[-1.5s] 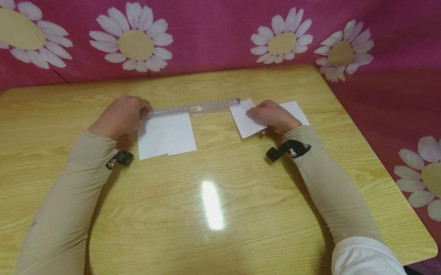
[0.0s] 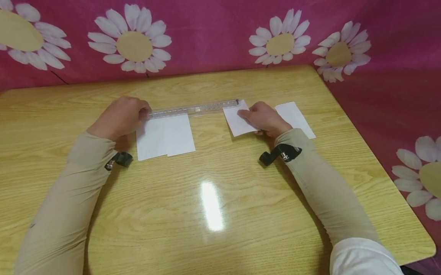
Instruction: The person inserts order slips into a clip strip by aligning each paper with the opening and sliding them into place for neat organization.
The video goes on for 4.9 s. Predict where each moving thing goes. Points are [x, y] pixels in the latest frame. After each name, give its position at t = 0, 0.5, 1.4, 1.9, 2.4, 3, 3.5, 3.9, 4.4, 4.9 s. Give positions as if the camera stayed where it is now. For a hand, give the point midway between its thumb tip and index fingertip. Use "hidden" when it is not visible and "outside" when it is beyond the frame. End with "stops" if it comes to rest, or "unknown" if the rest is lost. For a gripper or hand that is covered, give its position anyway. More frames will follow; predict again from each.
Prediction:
white paper order slip: [240, 118] [237, 118] [232, 119] [229, 120] [227, 120] [225, 120] [224, 120] [224, 120] stops
right hand: [243, 118] [241, 117] [236, 120] [232, 120] [230, 120] [230, 120] [229, 121] stops

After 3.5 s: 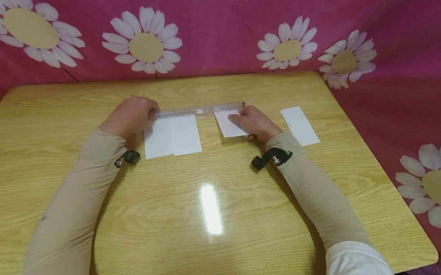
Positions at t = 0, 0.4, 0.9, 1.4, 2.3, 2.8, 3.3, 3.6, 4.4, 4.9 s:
white paper order slip: [231, 122] [230, 122] [229, 123] [227, 122] [225, 123] [224, 123] [222, 123] [222, 123] [219, 124] [217, 123]
right hand: [235, 123] [235, 122] [234, 123] [232, 123] [229, 123] [228, 123] [227, 123] [228, 123] [227, 122] [223, 124]

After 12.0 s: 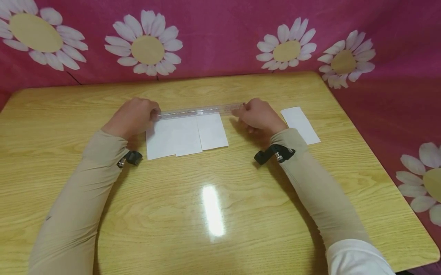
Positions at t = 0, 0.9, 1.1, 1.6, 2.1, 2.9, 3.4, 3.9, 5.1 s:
right hand: [240, 120] [259, 115] [263, 113] [272, 111] [280, 110] [290, 115] [296, 120] [302, 123] [300, 129]

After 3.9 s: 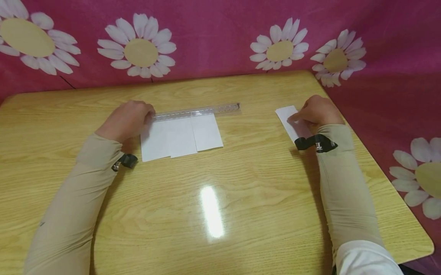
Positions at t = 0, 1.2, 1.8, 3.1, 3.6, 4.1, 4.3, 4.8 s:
white paper order slip: [295, 125] [294, 125] [292, 125] [292, 124] [290, 118] [290, 114] stops
right hand: [296, 122] [294, 128] [294, 127] [292, 123] [288, 118] [289, 110] stops

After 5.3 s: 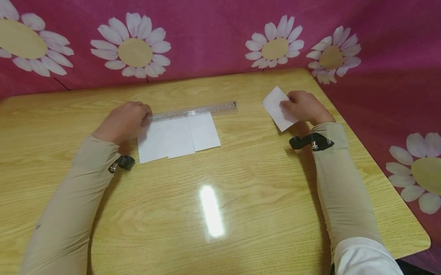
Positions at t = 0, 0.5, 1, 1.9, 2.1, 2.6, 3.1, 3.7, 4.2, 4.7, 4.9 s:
white paper order slip: [281, 108] [276, 108] [275, 107] [273, 108] [272, 108] [270, 109] [267, 110] [265, 111] [262, 111] stops
right hand: [283, 106] [278, 105] [278, 103] [276, 104] [275, 105] [271, 104] [268, 105] [266, 105] [265, 107] stops

